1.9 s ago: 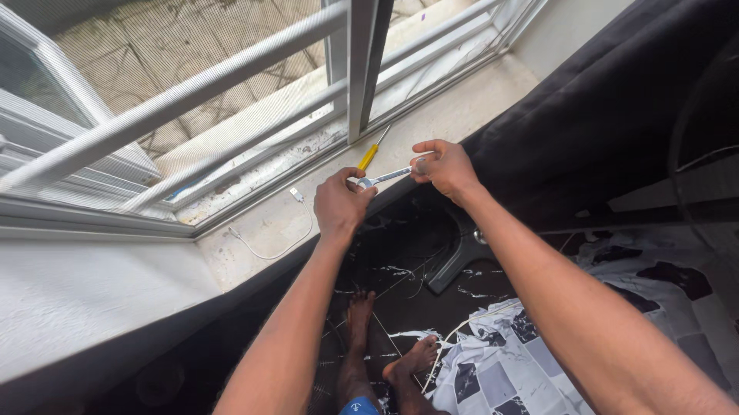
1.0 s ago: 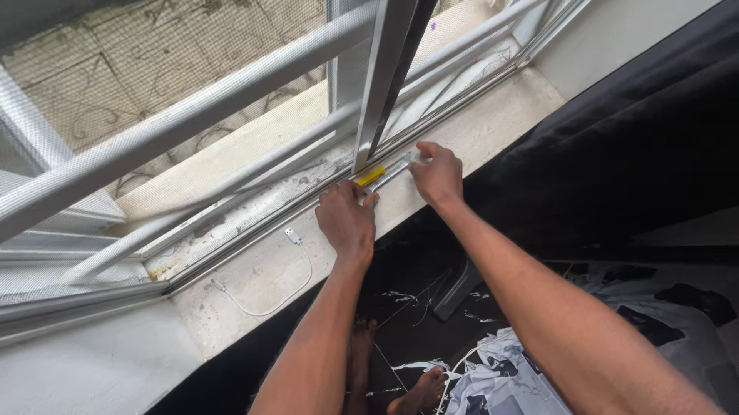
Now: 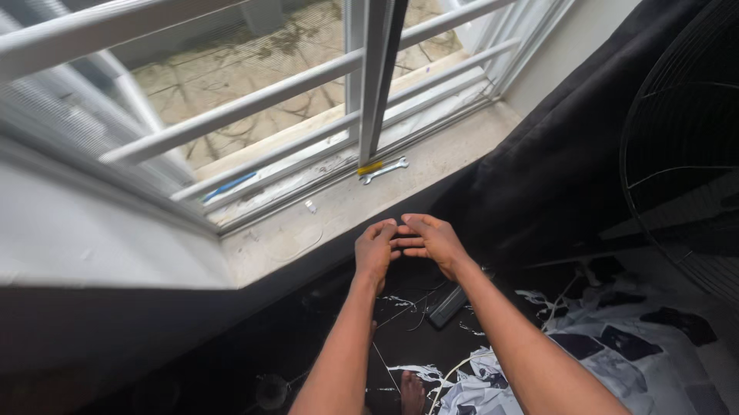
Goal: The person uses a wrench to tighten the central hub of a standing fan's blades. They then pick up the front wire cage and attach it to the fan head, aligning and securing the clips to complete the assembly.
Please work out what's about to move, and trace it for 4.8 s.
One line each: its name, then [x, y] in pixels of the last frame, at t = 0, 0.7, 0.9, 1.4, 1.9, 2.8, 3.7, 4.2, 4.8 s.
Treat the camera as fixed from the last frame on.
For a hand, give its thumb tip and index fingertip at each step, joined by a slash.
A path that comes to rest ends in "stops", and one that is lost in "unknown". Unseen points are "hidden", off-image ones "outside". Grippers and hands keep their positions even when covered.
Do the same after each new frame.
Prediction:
front wire fan cage: hidden outside outside outside outside [269, 395] outside outside outside
left hand: [393, 224]/[394, 222] [352, 383]/[349, 367] outside outside outside outside outside outside outside
right hand: [411, 218]/[403, 218] [363, 348]/[359, 341] [332, 399]/[332, 388] [250, 388]/[259, 380] [204, 321]/[215, 303] [300, 279]/[291, 256] [345, 311]/[343, 294] [447, 277]/[445, 277] [579, 296]/[575, 282]

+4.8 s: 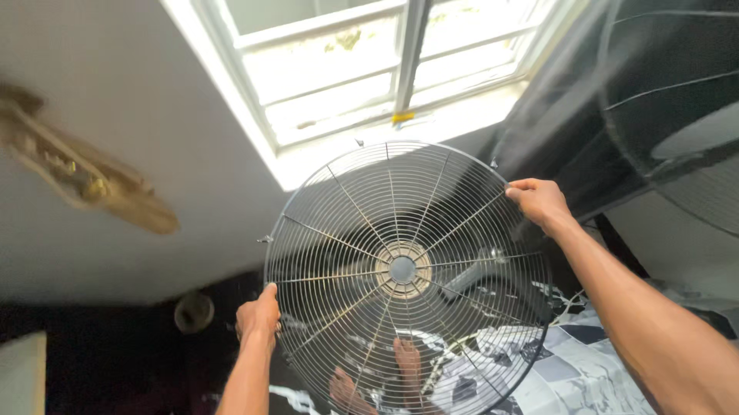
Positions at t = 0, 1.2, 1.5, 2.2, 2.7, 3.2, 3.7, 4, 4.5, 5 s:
front wire fan cage: [403, 272] [461, 291] [472, 299] [506, 236] [550, 253] [590, 278] [610, 290] [653, 265] [651, 236] [640, 219]
left hand: [272, 285]/[273, 310] [346, 156]/[348, 165] [366, 150]/[375, 155] [342, 148]/[352, 158] [458, 68]/[450, 111] [573, 67]/[555, 102] [568, 17]/[557, 48] [423, 63]/[426, 87] [455, 55]/[446, 87] [454, 65]/[467, 74]
right hand: [508, 192]/[510, 189] [650, 311]/[640, 308] [669, 344]/[649, 346] outside/[726, 320] outside/[738, 353] outside outside outside outside outside

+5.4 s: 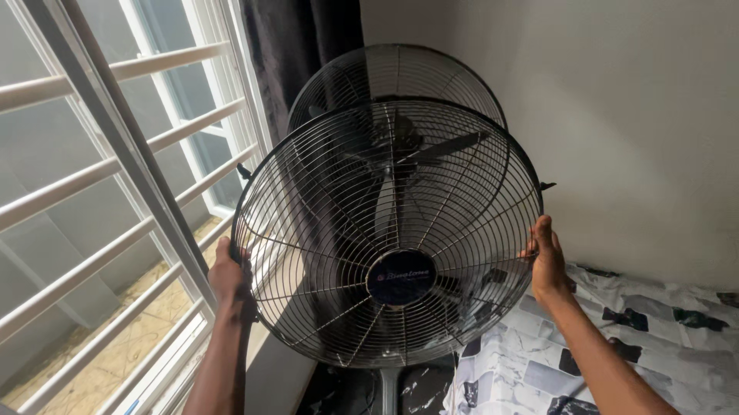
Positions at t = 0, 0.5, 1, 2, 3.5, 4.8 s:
front wire fan cage: [393, 242] [386, 180] [375, 152] stops
left hand: [221, 237]/[244, 254] [274, 170]/[265, 178] [282, 136]/[264, 141] [284, 133]/[265, 131] stops
right hand: [548, 223]/[533, 236] [521, 162]/[515, 185] [486, 142]/[492, 168] [487, 153]/[491, 177] [486, 166]/[483, 184] [481, 168]/[481, 183]

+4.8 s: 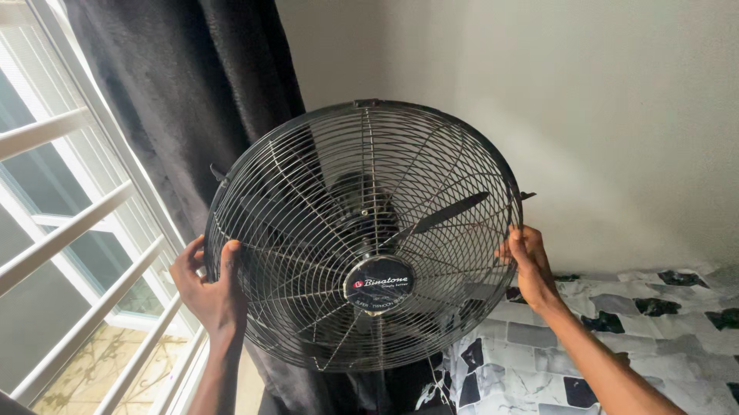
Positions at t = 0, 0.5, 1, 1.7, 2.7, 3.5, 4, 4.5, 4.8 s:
right hand: [515, 234]/[509, 246] [517, 236]/[511, 226] [511, 231]/[506, 241] [512, 236]/[522, 220] [509, 234]/[521, 212] [513, 239]/[516, 216] [465, 204]/[491, 168] [277, 226]/[271, 128] [288, 234]/[269, 136]

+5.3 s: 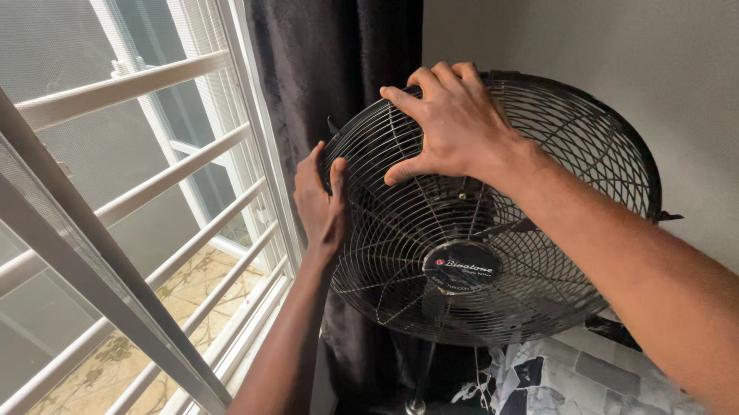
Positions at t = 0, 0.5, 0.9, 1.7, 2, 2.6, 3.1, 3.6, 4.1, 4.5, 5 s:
front wire fan cage: [476, 221] [479, 222] [484, 220] [485, 217] [487, 222] [485, 216] [471, 224] [460, 222] [433, 226] [427, 223] [437, 221]
left hand: [337, 162]/[318, 145] [367, 165]/[327, 143] [369, 163]/[328, 142] [367, 163]/[326, 142] [364, 167]/[326, 142] [365, 164]/[325, 142] [357, 163]/[320, 143] [348, 162]/[317, 144] [372, 144]/[325, 128] [684, 232]/[682, 143] [601, 264]/[624, 182]
right hand: [392, 193]/[391, 92] [383, 181]/[388, 90] [375, 194]/[343, 114] [382, 197]/[333, 127] [375, 198]/[313, 131] [371, 198]/[326, 126] [514, 130]/[550, 70] [650, 220]/[633, 220] [635, 218]/[621, 221] [634, 215]/[620, 224] [647, 223]/[637, 218]

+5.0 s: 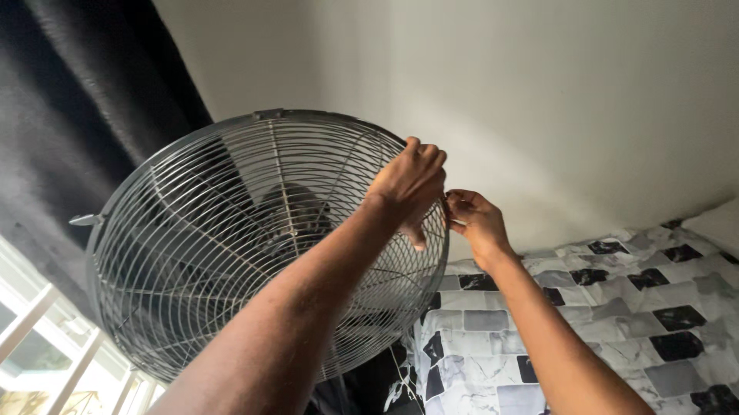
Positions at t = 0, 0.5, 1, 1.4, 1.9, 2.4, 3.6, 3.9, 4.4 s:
front wire fan cage: [277, 256] [272, 255] [270, 254] [274, 251] [277, 254] [279, 250] [320, 242] stops
left hand: [417, 252]/[413, 176] [420, 250]/[413, 173] [419, 249]/[414, 176] [420, 249]/[412, 175] [420, 251]/[415, 179] [420, 248]/[430, 180] [115, 199]/[177, 214] [107, 199]/[168, 209] [118, 194]/[179, 203]
right hand: [454, 201]/[449, 197] [452, 198]/[452, 192] [449, 198]/[450, 192] [451, 198]/[451, 188] [453, 196]/[451, 187] [452, 199]/[453, 188] [447, 169]/[419, 186] [455, 169]/[439, 180] [154, 180]/[159, 144]

